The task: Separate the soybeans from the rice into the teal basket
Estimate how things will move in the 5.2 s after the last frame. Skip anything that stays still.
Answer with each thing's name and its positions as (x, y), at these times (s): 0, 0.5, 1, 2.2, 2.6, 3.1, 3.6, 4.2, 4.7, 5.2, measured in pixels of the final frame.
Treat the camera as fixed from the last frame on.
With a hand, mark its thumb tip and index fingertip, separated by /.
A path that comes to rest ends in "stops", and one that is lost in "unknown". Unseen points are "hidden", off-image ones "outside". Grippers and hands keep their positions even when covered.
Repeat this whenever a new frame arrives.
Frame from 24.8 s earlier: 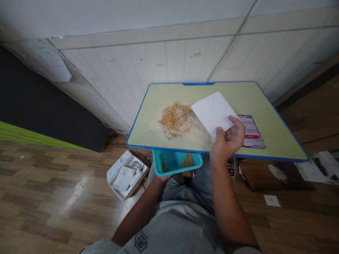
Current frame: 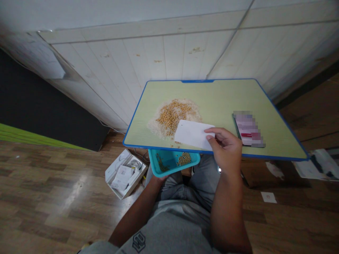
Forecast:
white plastic scraper card: (194, 135) (192, 137) (190, 137) (188, 138) (187, 138) (188, 135) (186, 138) (184, 138) (193, 132) (203, 127)
right hand: (206, 136)/(204, 133) (204, 137)/(202, 135) (201, 138)/(199, 136) (200, 138)/(197, 136) (199, 138)/(196, 137) (200, 136)/(198, 135) (198, 138)/(194, 137) (197, 138)/(192, 137) (204, 135)/(201, 132) (213, 132)/(212, 130)

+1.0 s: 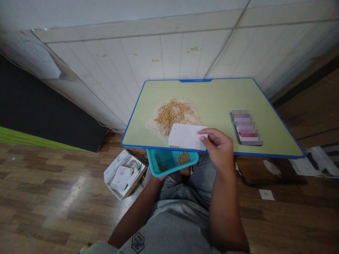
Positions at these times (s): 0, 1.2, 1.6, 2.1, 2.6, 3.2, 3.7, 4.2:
white plastic scraper card: (188, 137) (186, 137) (185, 138) (187, 135) (184, 138) (183, 137) (191, 131) (201, 126)
right hand: (199, 137)/(197, 135) (198, 137)/(195, 136) (197, 138)/(195, 136) (199, 136)/(196, 134) (197, 138)/(193, 137) (195, 138)/(191, 136) (202, 134)/(199, 132) (212, 131)/(210, 129)

